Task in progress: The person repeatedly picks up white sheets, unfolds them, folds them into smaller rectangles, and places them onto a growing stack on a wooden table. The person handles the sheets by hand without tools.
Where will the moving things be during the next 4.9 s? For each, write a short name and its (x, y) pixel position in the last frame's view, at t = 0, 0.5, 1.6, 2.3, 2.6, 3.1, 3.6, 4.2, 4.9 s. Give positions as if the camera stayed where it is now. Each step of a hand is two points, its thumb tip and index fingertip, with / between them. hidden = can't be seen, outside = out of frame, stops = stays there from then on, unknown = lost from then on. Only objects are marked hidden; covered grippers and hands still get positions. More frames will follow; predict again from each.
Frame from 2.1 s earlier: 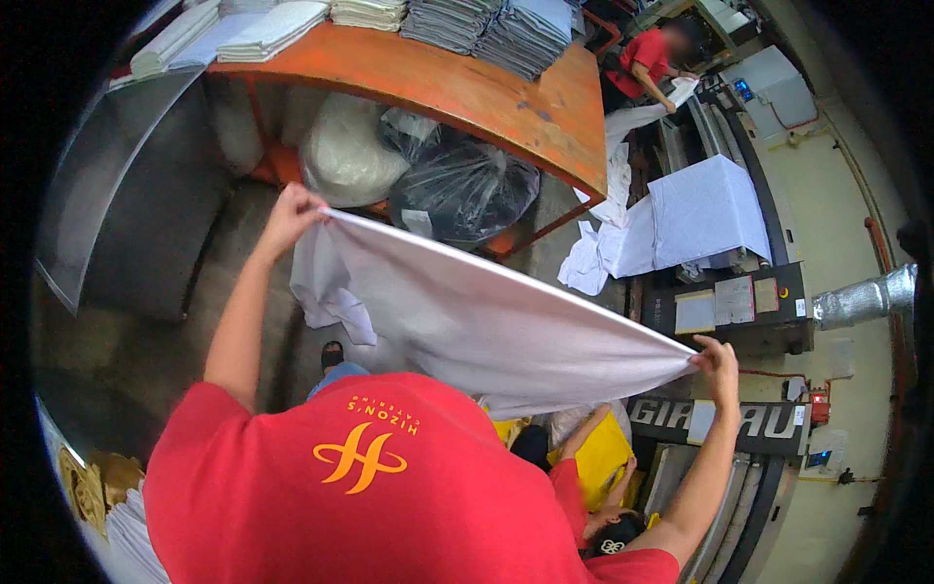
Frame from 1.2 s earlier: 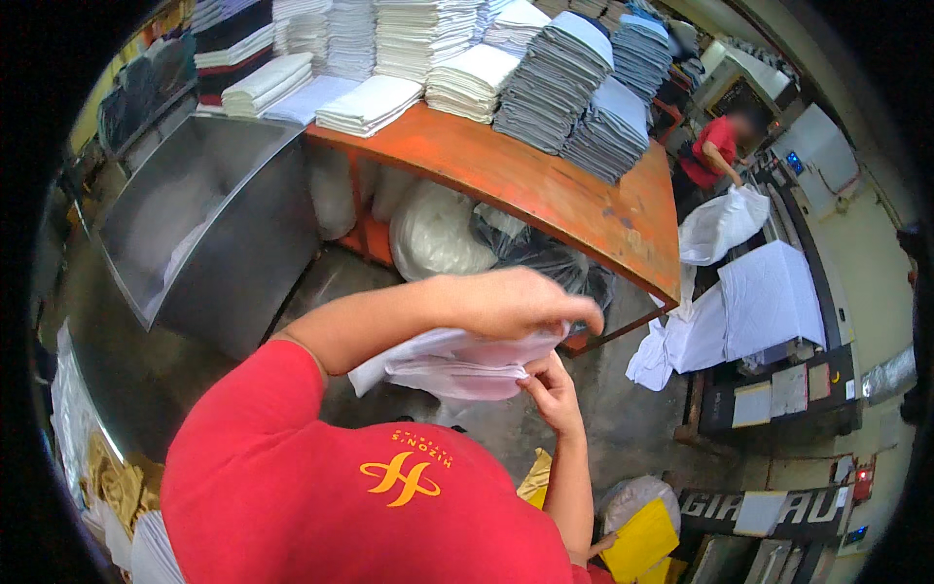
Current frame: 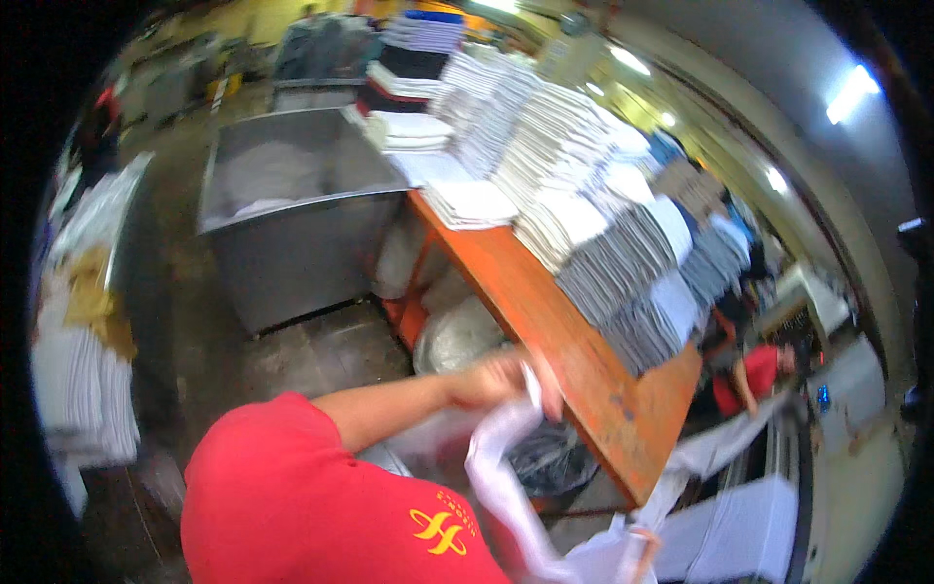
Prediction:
white sheet: (504, 489) (541, 519) outside (595, 534) (643, 466) (651, 434) (658, 428) (676, 445) (702, 434)
left hand: (529, 401)/(532, 400) (533, 491)/(543, 489) (645, 461)/(663, 446) (655, 475)/(666, 470) (678, 405)/(707, 369) (665, 352)/(687, 318) (675, 360)/(682, 325) (664, 351)/(677, 342) (709, 342)/(710, 335)
right hand: (626, 554)/(639, 542) (591, 533)/(584, 525) (685, 527)/(695, 517) (624, 545)/(629, 531) (630, 563)/(629, 552) (644, 509)/(652, 504) (650, 482)/(657, 476) (724, 456)/(729, 452) (762, 440)/(767, 437)

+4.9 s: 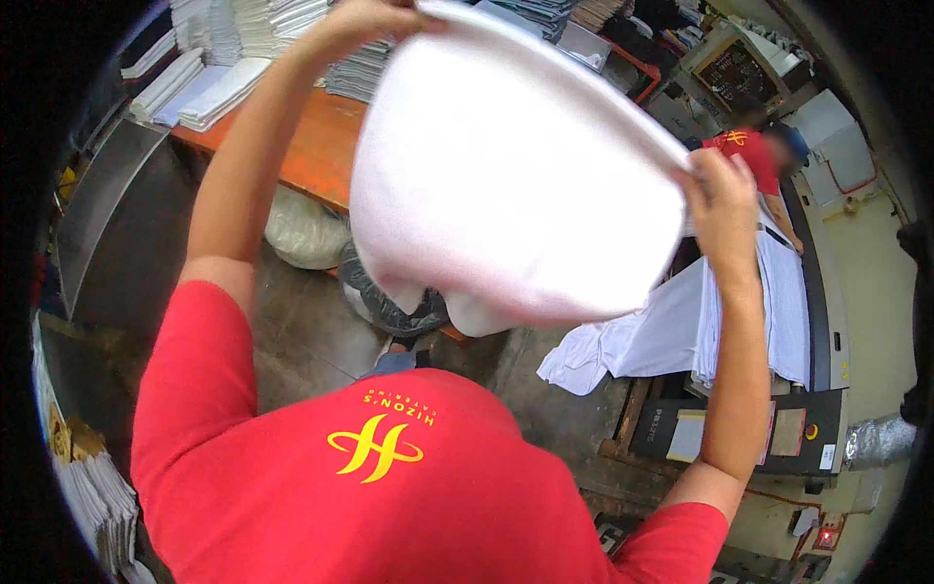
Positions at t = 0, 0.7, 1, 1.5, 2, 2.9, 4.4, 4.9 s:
white sheet: (511, 182) (510, 175) (492, 210) (490, 214) (608, 72) (502, 211) (513, 248) (513, 247)
left hand: (431, 27)/(435, 18) (521, 88)/(526, 63) (451, 190)/(451, 164) (468, 161)/(464, 169) outside (403, 213)/(407, 207) (469, 222)/(449, 210) (468, 232)/(450, 223)
right hand: (685, 171)/(696, 164) (611, 135)/(624, 125) (552, 225)/(562, 231) (564, 220)/(558, 226) (747, 119)/(730, 115) (602, 298)/(601, 288) (581, 290)/(584, 297) (577, 299)/(574, 303)

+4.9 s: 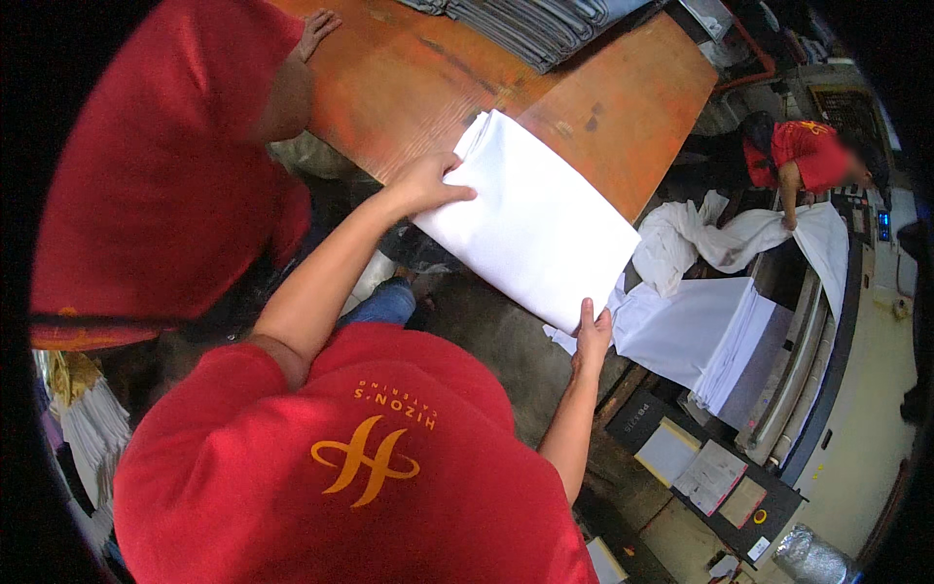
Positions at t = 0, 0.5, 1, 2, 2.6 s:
white sheet: (533, 219) (524, 214) (523, 212) (518, 208) (513, 214)
left hand: (476, 194)/(462, 172) (449, 204)/(437, 178) (443, 226)/(419, 186) (446, 232)/(423, 192) (422, 214)/(400, 190)
right hand: (589, 297)/(586, 298) (582, 283)/(583, 288) (589, 277)/(591, 282) (605, 283)/(609, 285) (578, 279)/(586, 283)

